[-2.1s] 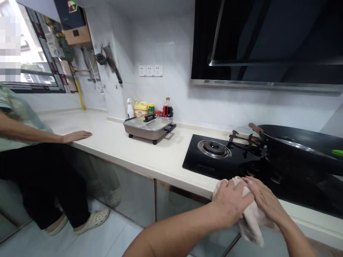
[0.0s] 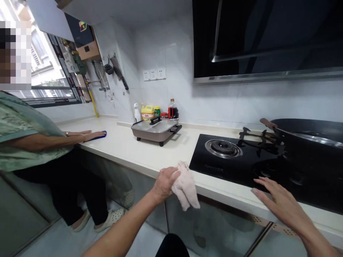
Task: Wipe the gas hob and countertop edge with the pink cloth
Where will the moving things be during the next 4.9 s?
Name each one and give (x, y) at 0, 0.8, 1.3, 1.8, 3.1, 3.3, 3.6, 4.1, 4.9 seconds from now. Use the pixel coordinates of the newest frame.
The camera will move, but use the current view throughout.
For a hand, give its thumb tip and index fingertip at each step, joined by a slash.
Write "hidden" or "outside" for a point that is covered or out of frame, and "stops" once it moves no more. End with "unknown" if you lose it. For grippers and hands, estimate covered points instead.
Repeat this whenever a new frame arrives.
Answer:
pink cloth: (184, 186) (183, 167) (189, 157) (187, 152) (180, 167) (155, 163) (146, 160) (203, 181) (165, 169)
left hand: (180, 186)/(181, 174) (178, 180)/(180, 161) (190, 160)/(188, 152) (187, 153)/(185, 148) (177, 173)/(178, 164) (151, 167)/(152, 161) (143, 164)/(140, 159) (207, 195)/(202, 182) (166, 178)/(161, 168)

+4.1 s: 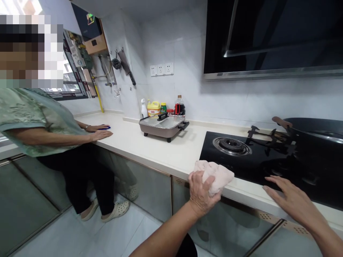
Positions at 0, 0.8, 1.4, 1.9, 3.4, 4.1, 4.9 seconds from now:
pink cloth: (213, 176) (173, 164) (255, 193) (183, 171) (210, 177) (227, 160) (219, 159)
left hand: (216, 190)/(212, 177) (175, 172)/(169, 163) (261, 217)/(259, 195) (179, 183)/(178, 169) (207, 189)/(204, 174) (230, 157)/(224, 154) (225, 155)/(217, 153)
right hand: (265, 188)/(265, 179) (265, 186)/(264, 179) (272, 185)/(263, 179) (266, 187)/(263, 180) (266, 185)/(262, 179) stops

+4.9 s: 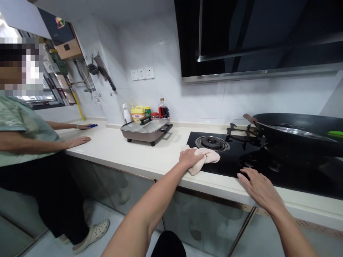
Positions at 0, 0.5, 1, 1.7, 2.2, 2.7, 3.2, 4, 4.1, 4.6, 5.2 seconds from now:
pink cloth: (200, 158) (227, 174) (222, 174) (217, 169) (275, 187) (287, 188) (199, 175) outside outside (206, 171) (245, 183)
left hand: (205, 154)/(199, 153) (239, 179)/(229, 168) (229, 172)/(220, 160) (188, 165)/(188, 161) (188, 164)/(188, 160) (189, 164)/(188, 160) (185, 159)/(187, 160) (187, 162)/(187, 159) stops
right hand: (239, 177)/(240, 172) (245, 173)/(245, 166) (247, 172)/(244, 167) (213, 163)/(213, 161) (281, 184)/(279, 182) (267, 178)/(270, 174) (189, 187)/(191, 171) (337, 185)/outside (339, 185)/outside (197, 173)/(201, 166) unknown

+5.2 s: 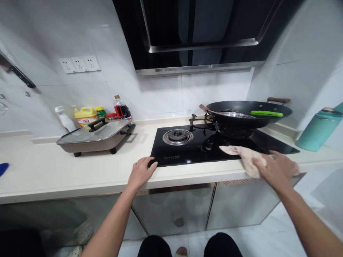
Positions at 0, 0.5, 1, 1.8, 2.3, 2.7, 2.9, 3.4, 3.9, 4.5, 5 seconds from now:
pink cloth: (208, 167) (236, 168) (250, 173) (171, 181) (221, 181) (212, 180) (180, 183) (224, 178) (225, 160) (186, 160) (200, 159)

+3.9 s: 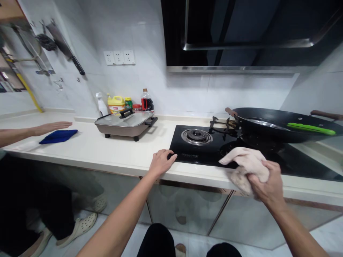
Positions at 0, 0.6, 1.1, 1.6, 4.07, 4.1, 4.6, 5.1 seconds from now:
pink cloth: (248, 168) (204, 159) (218, 161) (260, 167) (260, 169) (256, 168) (202, 167) (292, 173)
right hand: (249, 171)/(256, 161) (201, 158)/(205, 153) (213, 158)/(214, 159) (250, 158)/(254, 161) (245, 161)/(248, 162) (245, 161)/(248, 162) (197, 164)/(195, 159) (287, 163)/(293, 164)

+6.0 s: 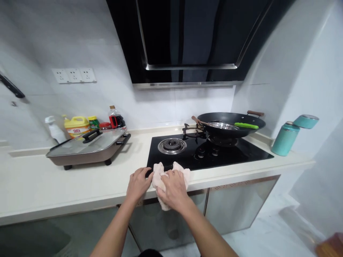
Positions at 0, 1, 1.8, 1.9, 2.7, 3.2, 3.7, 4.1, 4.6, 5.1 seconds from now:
pink cloth: (169, 182) hidden (239, 177) (223, 179) (191, 179) (175, 177) (192, 176) (215, 174) (163, 187) (218, 182)

